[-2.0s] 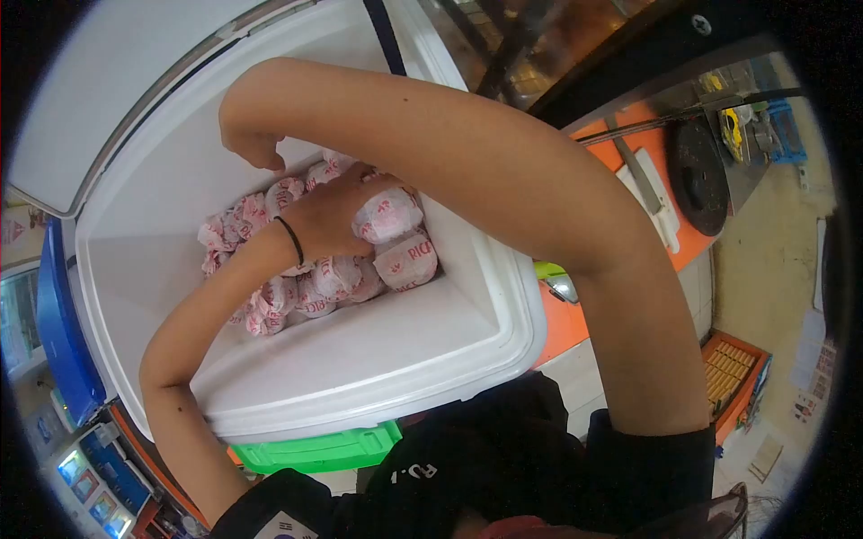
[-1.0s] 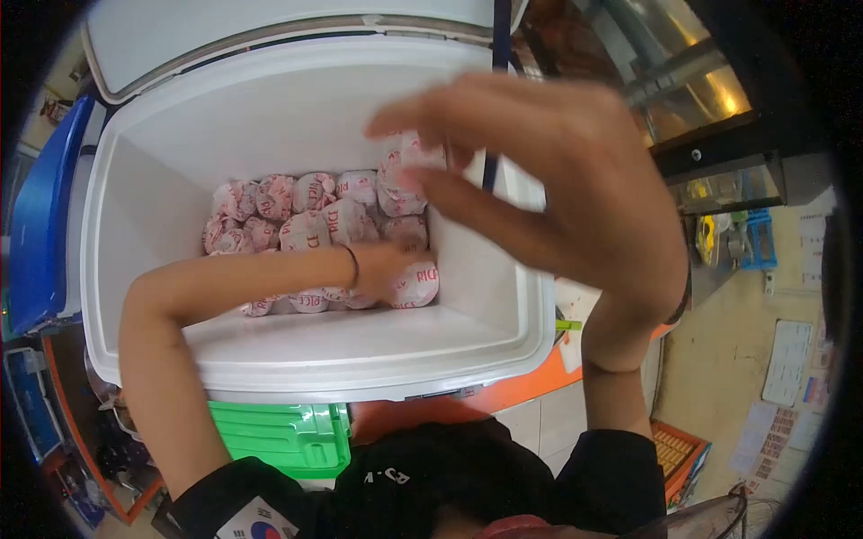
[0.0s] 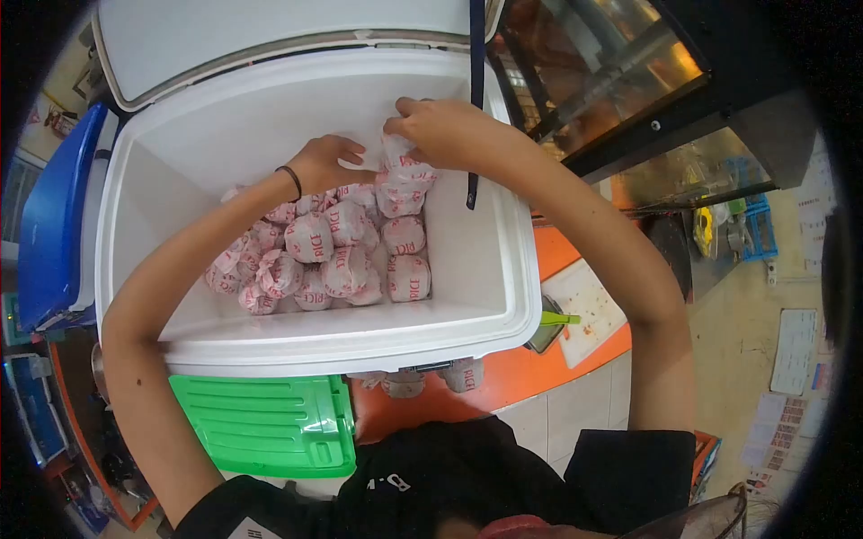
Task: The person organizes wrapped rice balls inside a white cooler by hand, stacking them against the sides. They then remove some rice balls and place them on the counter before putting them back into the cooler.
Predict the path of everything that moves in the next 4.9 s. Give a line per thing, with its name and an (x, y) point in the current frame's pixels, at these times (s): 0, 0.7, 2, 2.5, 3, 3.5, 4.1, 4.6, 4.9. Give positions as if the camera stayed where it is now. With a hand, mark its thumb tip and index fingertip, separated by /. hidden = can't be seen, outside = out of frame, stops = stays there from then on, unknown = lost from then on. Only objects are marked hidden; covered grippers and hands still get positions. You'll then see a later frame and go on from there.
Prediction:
rice ball in red-printed white wrapper: (409, 276) (409, 282) (397, 131) (415, 128) stops
rice ball in red-printed white wrapper: hidden hidden hidden hidden hidden (362, 278) (397, 284) (366, 280) (366, 280)
left hand: (372, 178)/(356, 151) (372, 170)/(385, 142) (389, 168)/(398, 157) (393, 170)/(375, 169) (387, 168)/(384, 167) (393, 168)/(392, 161) (396, 168)/(395, 159) (387, 171)/(383, 174) (395, 166)/(390, 162)
right hand: (416, 156)/(394, 132) (418, 297)/(400, 273) (414, 159)/(398, 157) (238, 286)/(226, 259) (237, 287)/(222, 258) (372, 299)/(370, 276) (405, 282)/(395, 272) (275, 275)/(259, 270) (286, 270)/(263, 263)

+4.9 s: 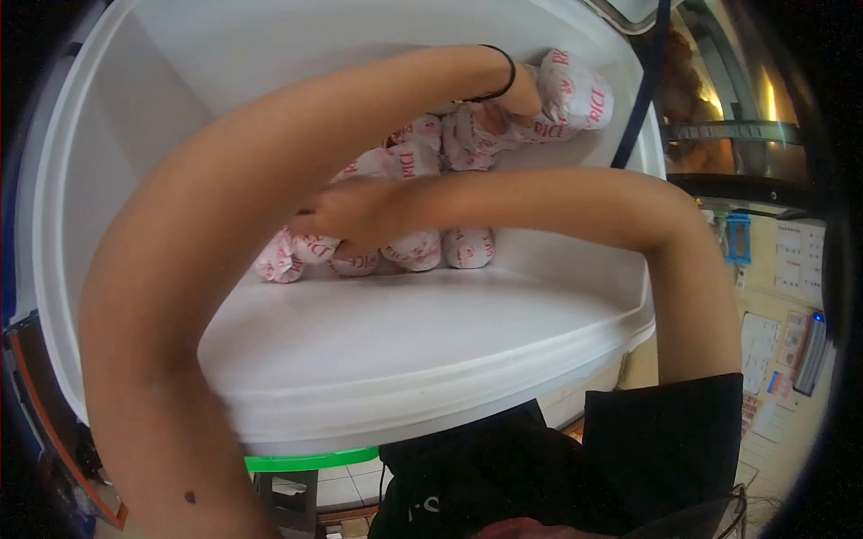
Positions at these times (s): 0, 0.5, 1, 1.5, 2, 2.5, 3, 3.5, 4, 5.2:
rice ball in red-printed white wrapper: (576, 92) (576, 92) (576, 92) (576, 92) (613, 102) (607, 110) (604, 75) stops
rice ball in red-printed white wrapper: (314, 241) (476, 249) (470, 245) (470, 245) (470, 245) (470, 245) (470, 245) (470, 245) (470, 245) hidden
left hand: (527, 121)/(506, 111) (519, 112)/(508, 105) (525, 123)/(508, 112) (518, 126)/(512, 113) (526, 136)/(518, 127) (612, 87)/(559, 84) (628, 96)/(567, 88) (631, 100)/(578, 90) (618, 91)/(562, 75) (624, 96)/(572, 87)
right hand: (334, 225)/(300, 214) (480, 250)/(460, 255) (494, 210)/(453, 180) (492, 206)/(472, 192) (623, 103)/(602, 64) (617, 128)/(614, 82) (495, 207)/(475, 194) (465, 217)/(458, 204) (463, 182)/(451, 166) (387, 249)/(353, 228)

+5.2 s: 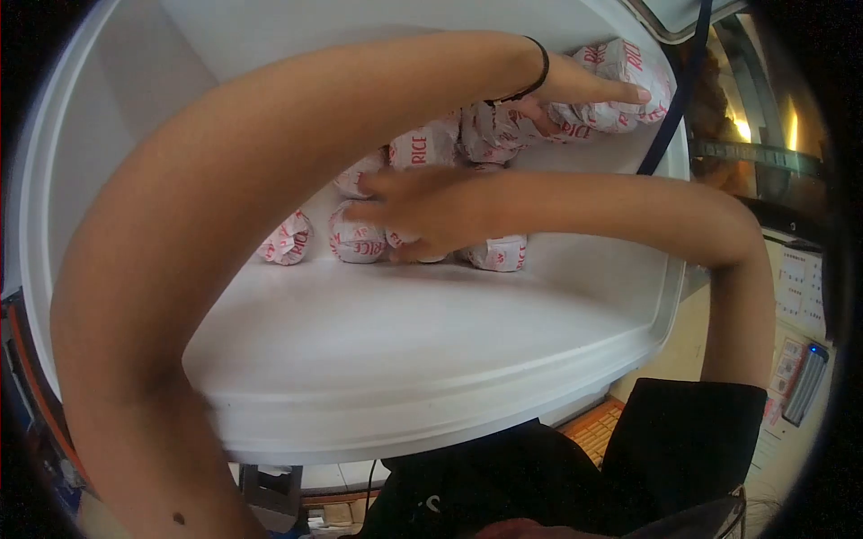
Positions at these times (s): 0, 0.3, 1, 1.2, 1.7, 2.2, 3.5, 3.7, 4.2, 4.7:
rice ball in red-printed white wrapper: (498, 252) (498, 252) (498, 252) (498, 252) (498, 252) (518, 254) stops
rice ball in red-printed white wrapper: (413, 232) (411, 200) (483, 186) (486, 188) (501, 201) stops
rice ball in red-printed white wrapper: (357, 232) (342, 238) (424, 235) (424, 235) (424, 235) (424, 235) hidden hidden hidden hidden
rice ball in red-printed white wrapper: hidden hidden (345, 224) (345, 224) (345, 224) (345, 224) (432, 244) stops
rice ball in red-printed white wrapper: (357, 177) (357, 177) (357, 177) (357, 177) (357, 177) (357, 177) (357, 177) (357, 177) (355, 182) (439, 184)
right hand: (396, 239)/(362, 213) (362, 246)/(318, 244) (508, 208)/(472, 202) (492, 218)/(461, 190) (435, 191)/(405, 164) (544, 269)/(494, 262) (433, 236)/(407, 222) (447, 242)/(414, 231) (369, 194)/(345, 172) (472, 177)/(426, 190)

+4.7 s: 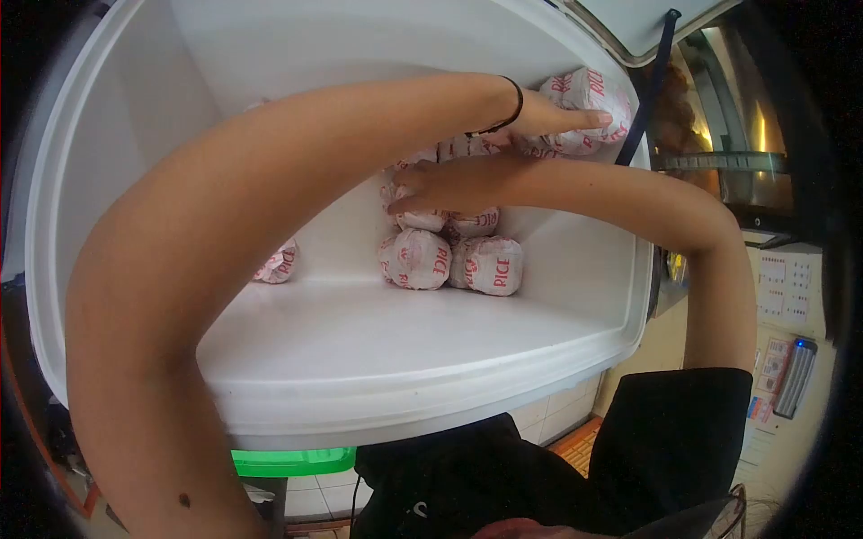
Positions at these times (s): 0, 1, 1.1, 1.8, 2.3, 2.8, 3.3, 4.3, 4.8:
rice ball in red-printed white wrapper: hidden hidden hidden hidden (409, 198) (432, 261) (412, 250) (480, 216) (469, 212)
right hand: (449, 200)/(407, 213) (384, 166)/(379, 160) (394, 155)/(392, 148) (333, 162)/(324, 142) (413, 199)/(383, 189) (453, 282)/(409, 288) (318, 169)/(306, 139) (476, 218)/(465, 203) (461, 221)/(462, 190)

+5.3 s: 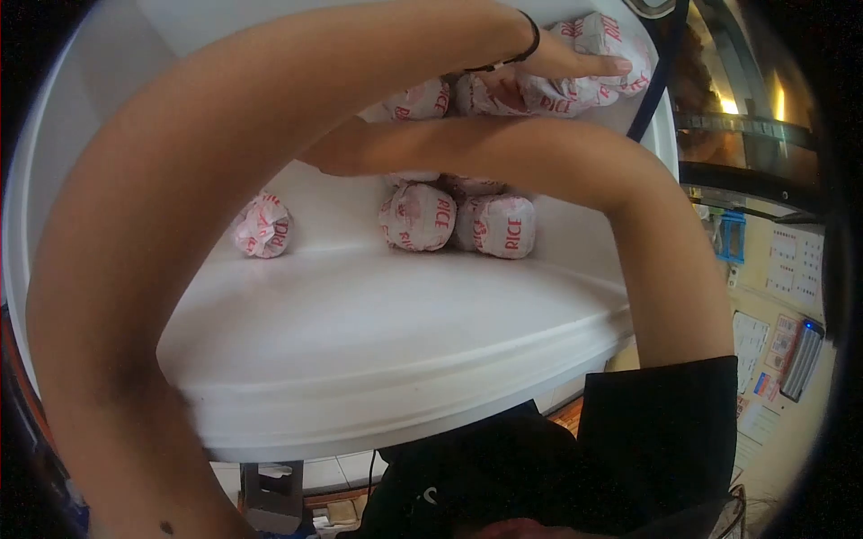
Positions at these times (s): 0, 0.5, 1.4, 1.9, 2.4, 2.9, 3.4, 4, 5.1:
rice ball in red-printed white wrapper: (475, 183) (475, 183) (466, 170) (469, 168) (497, 163) stops
rice ball in red-printed white wrapper: (388, 189) (445, 224) stops
rice ball in red-printed white wrapper: hidden hidden hidden hidden hidden hidden (309, 235) (517, 232) (502, 192)
rice ball in red-printed white wrapper: (263, 225) (263, 225) (263, 225) (263, 225) (263, 225) (263, 225) (263, 225) (263, 225) (381, 181)
left hand: (651, 74)/(618, 56) (639, 76)/(565, 61) (634, 69)/(594, 45) (640, 64)/(579, 52) (648, 81)/(588, 57) (638, 83)/(576, 57) (651, 74)/(579, 75) (636, 69)/(560, 65) (644, 84)/(566, 76)
right hand: (318, 145)/(292, 126) (447, 226)/(419, 225) (454, 157)/(434, 151) (498, 172)/(470, 156) (313, 143)/(284, 116) (306, 106)/(290, 75) (332, 246)/(276, 224) (541, 243)/(501, 236) (391, 169)/(349, 173)

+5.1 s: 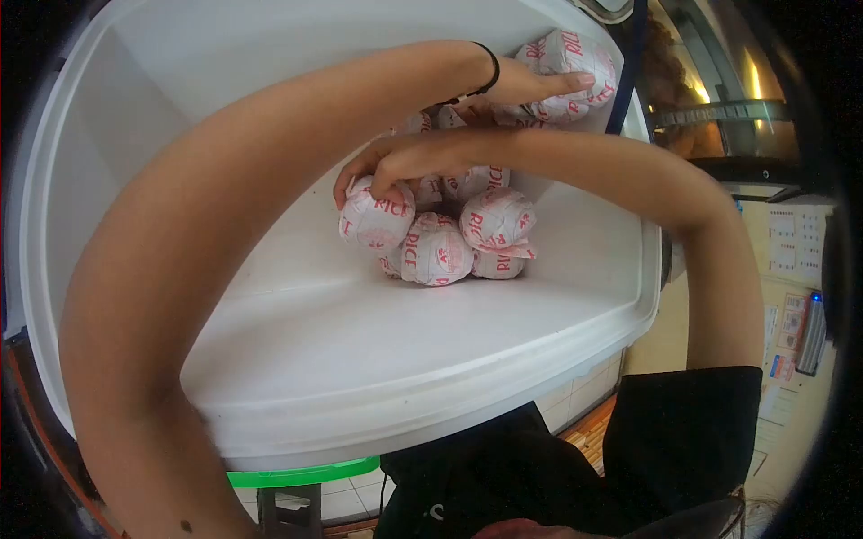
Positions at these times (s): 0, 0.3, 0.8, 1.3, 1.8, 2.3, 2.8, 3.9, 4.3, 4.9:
rice ball in red-printed white wrapper: (496, 222) (496, 222) (496, 222) (496, 222) (496, 222) (496, 222) (496, 222) (503, 186) (406, 144) (393, 147)
rice ball in red-printed white wrapper: (375, 216) (424, 184) (424, 192) (407, 185) hidden hidden hidden (433, 153) stops
left hand: (608, 93)/(539, 96) (605, 93)/(538, 103) (607, 94)/(529, 86) (596, 80)/(531, 86) (603, 85)/(553, 77) (600, 81)/(553, 71) (601, 80)/(556, 69) (606, 78)/(540, 87) (596, 98)/(498, 72) (605, 90)/(504, 76)
right hand: (383, 203)/(345, 210) (418, 167)/(392, 193) (405, 166)/(410, 159) (414, 207)/(400, 166) (403, 205)/(400, 195) (366, 184)/(378, 158) (375, 188)/(383, 169) (521, 219)/(485, 179) (410, 174)/(380, 167) (410, 159)/(389, 159)

